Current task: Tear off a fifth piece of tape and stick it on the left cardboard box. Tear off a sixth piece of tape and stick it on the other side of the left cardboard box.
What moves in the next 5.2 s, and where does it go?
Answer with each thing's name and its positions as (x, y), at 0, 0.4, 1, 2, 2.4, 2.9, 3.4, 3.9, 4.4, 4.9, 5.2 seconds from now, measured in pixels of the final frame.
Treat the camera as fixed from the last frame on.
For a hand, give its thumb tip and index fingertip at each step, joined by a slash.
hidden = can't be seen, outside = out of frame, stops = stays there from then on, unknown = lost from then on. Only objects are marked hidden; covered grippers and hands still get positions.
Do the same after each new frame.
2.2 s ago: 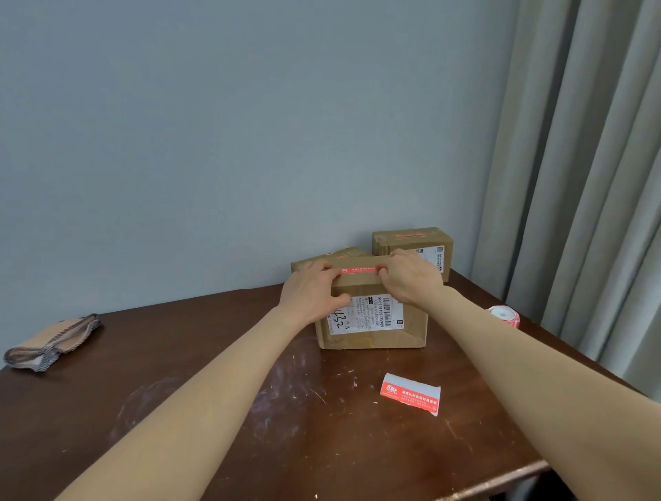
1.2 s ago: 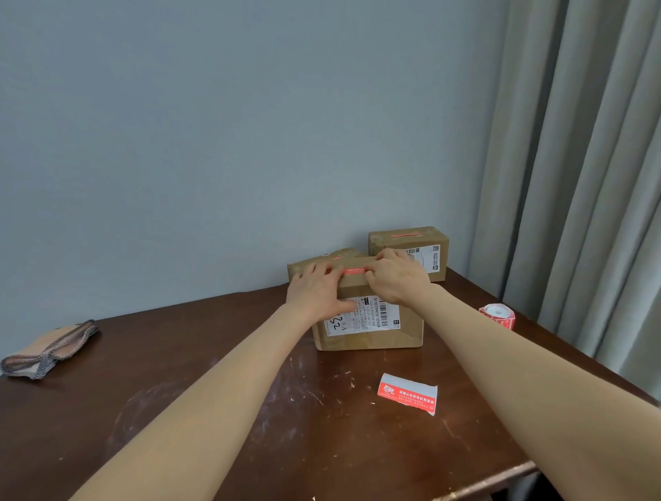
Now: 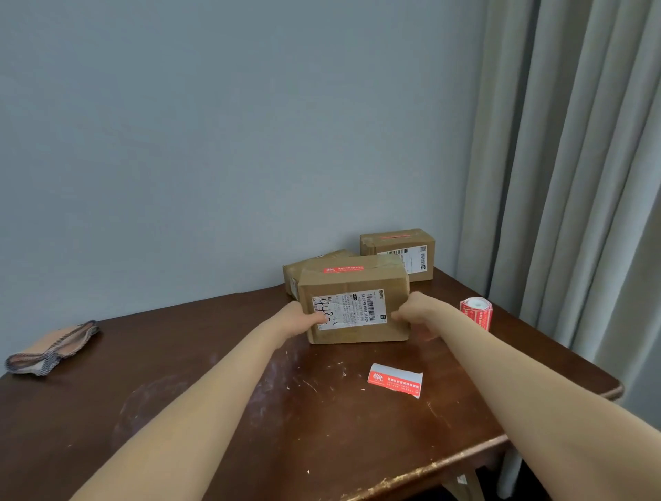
large cardboard box: (355, 300) (353, 296) (371, 301) stops
red tape sticker: (395, 383) (395, 383) (395, 383) (395, 383) (396, 385) (404, 355) (424, 334) (422, 333) (436, 336) (425, 296) (411, 265)
white backing paper: (396, 375) (396, 375) (396, 375) (396, 375) (397, 377) (405, 343) (414, 331) (416, 334) (397, 352) (395, 375) (395, 375)
left hand: (327, 316)/(322, 308) (325, 262)/(315, 265) (339, 270)/(319, 255) (360, 294)/(370, 290) (386, 364)/(373, 345) (393, 346)/(391, 345) (406, 349)/(399, 344) (413, 348)/(406, 344) (374, 347)/(381, 342) (366, 351)/(375, 355) (383, 271)/(384, 271)
right hand: (394, 313)/(401, 310) (400, 257)/(402, 269) (407, 262)/(411, 262) (393, 291)/(401, 291) (404, 386)/(407, 359) (420, 351)/(421, 343) (398, 355)/(415, 359) (412, 354)/(418, 360) (444, 338)/(440, 339) (433, 302)/(432, 304) (415, 272)/(418, 273)

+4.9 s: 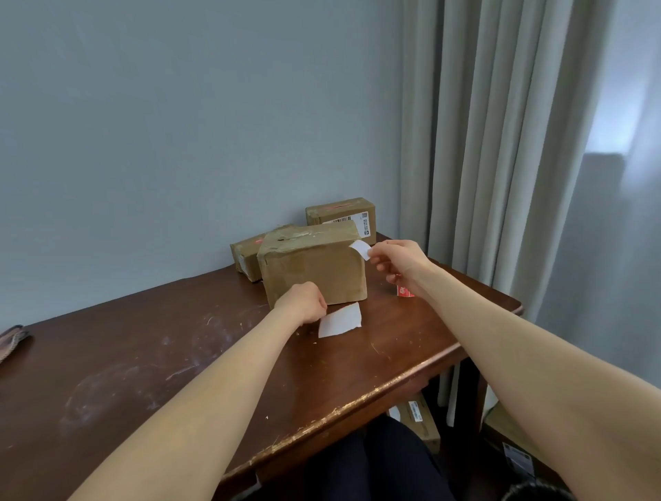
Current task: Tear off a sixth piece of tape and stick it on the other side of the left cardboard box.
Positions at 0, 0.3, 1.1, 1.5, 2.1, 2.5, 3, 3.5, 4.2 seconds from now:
red tape sticker: (360, 249) (344, 220) (323, 188) (323, 188) (306, 185) (302, 188) (301, 196) (303, 200) (312, 215)
left hand: (315, 308)/(325, 312) (320, 229)/(321, 230) (317, 198)/(314, 196) (308, 189)/(305, 191) (291, 182)/(289, 186) (285, 185)/(283, 192) (283, 194)/(273, 197) (286, 194)/(281, 200) (296, 207)/(292, 213)
right hand: (369, 254)/(368, 256) (350, 228)/(352, 228) (323, 200)/(326, 201) (332, 189)/(332, 193) (322, 184)/(324, 201) (321, 192)/(326, 197) (317, 191)/(323, 200) (321, 195)/(323, 203) (329, 210)/(335, 214)

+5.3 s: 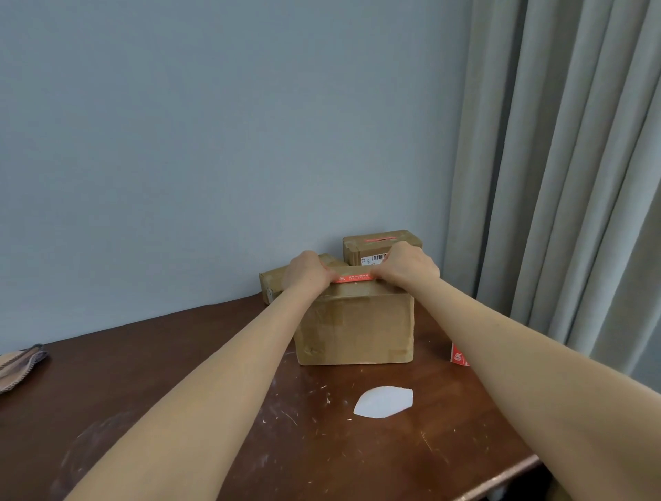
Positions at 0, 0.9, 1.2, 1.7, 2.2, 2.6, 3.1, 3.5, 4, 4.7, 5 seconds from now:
left hand: (336, 274)/(324, 273) (336, 278)/(324, 277) (336, 279)/(326, 282) (334, 280)/(321, 281) (324, 269)/(331, 260) (353, 304)/(352, 273) (352, 313)/(341, 272) (350, 309)/(331, 274) (351, 309)/(339, 275) (351, 314)/(331, 275) (349, 307)/(334, 274)
right hand: (377, 271)/(390, 270) (382, 271)/(386, 271) (381, 270)/(385, 272) (384, 276)/(389, 275) (386, 264)/(374, 259) (359, 280)/(352, 275) (361, 280)/(367, 275) (363, 280)/(372, 279) (358, 282)/(364, 279) (362, 276)/(374, 277) (365, 275)/(376, 278)

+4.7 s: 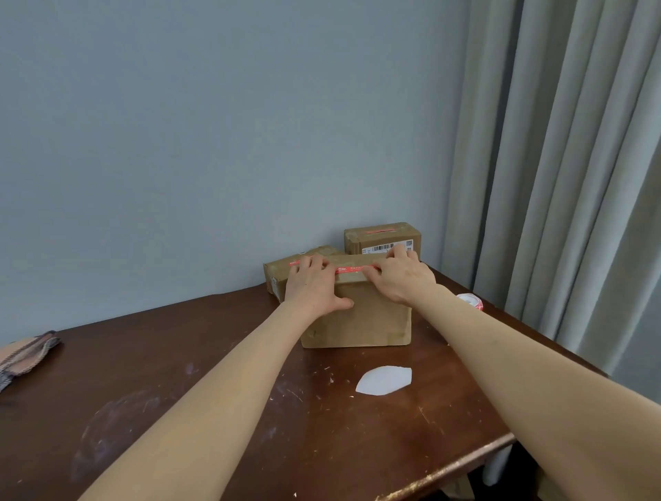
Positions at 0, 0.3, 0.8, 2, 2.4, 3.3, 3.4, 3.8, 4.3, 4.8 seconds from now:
left hand: (353, 299)/(334, 263) (351, 293)/(337, 262) (352, 292)/(337, 259) (355, 290)/(338, 255) (349, 285)/(339, 260) (352, 294)/(339, 258) (351, 295)/(340, 258) (348, 291)/(337, 255) (344, 291)/(337, 260) (339, 291)/(331, 254)
right hand: (364, 263)/(375, 265) (367, 262)/(377, 266) (371, 257)/(377, 263) (377, 260)/(377, 261) (376, 262)/(377, 265) (372, 260)/(376, 259) (373, 261)/(375, 259) (372, 262)/(380, 260) (373, 263)/(377, 264) (373, 268)/(381, 258)

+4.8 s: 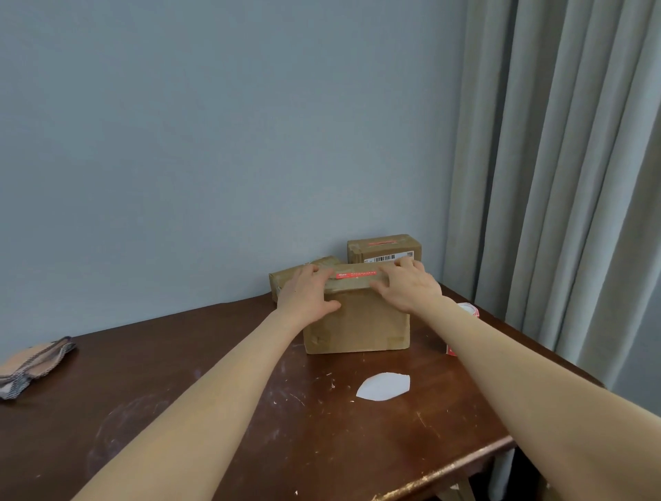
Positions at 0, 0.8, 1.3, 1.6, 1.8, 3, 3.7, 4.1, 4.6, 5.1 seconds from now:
large cardboard box: (356, 309) (355, 309) (366, 277) (369, 279) (373, 280) (380, 276) (371, 273) (369, 285) stops
red tape sticker: (355, 275) (355, 275) (358, 282) (360, 286) (362, 279) (370, 291) (370, 266) (370, 252) (365, 257) (371, 256)
left hand: (340, 299)/(333, 264) (333, 308)/(303, 299) (334, 265)/(322, 264) (334, 245)/(320, 257) (334, 240)/(324, 255) (343, 252)/(337, 254) (331, 245)/(332, 254) (327, 265)/(326, 262) (330, 269)/(335, 264) (365, 248)/(365, 238)
right hand: (373, 277)/(381, 268) (377, 314)/(394, 304) (396, 264)/(410, 272) (412, 244)/(426, 256) (412, 234)/(426, 250) (423, 258)/(434, 261) (410, 224)/(417, 255) (412, 257)/(413, 264) (403, 268)/(403, 268) (430, 252)/(424, 253)

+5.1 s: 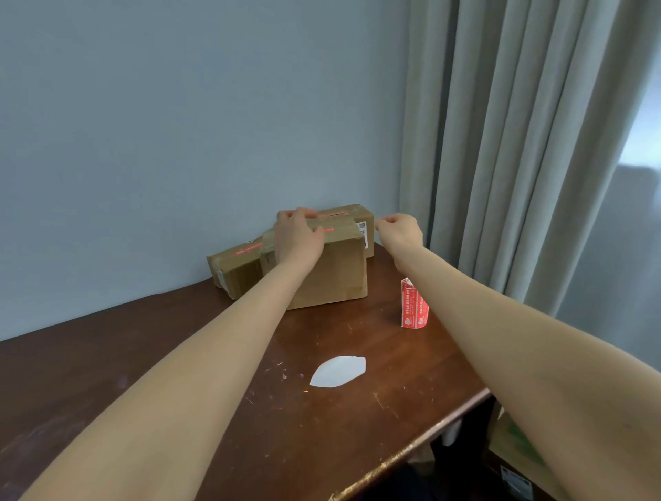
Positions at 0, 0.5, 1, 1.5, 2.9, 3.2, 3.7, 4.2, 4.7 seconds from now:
white backing paper: (338, 371) (338, 371) (338, 371) (338, 371) (518, 328) (536, 329) (556, 351) (608, 388) (622, 449)
left hand: (314, 223)/(314, 211) (391, 267)/(386, 250) (419, 286)/(405, 261) (363, 311)/(370, 295) (510, 321)/(515, 319) (535, 336)/(528, 324) (533, 343)/(553, 347) (599, 393)/(598, 372) (617, 436)/(626, 444)
right hand: (384, 223)/(378, 224) (438, 248)/(434, 237) (435, 291)/(450, 270) (348, 369)/(355, 348) (515, 322)/(512, 318) (518, 320)/(526, 323) (542, 333)/(537, 343) (588, 376)/(586, 381) (618, 425)/(607, 440)

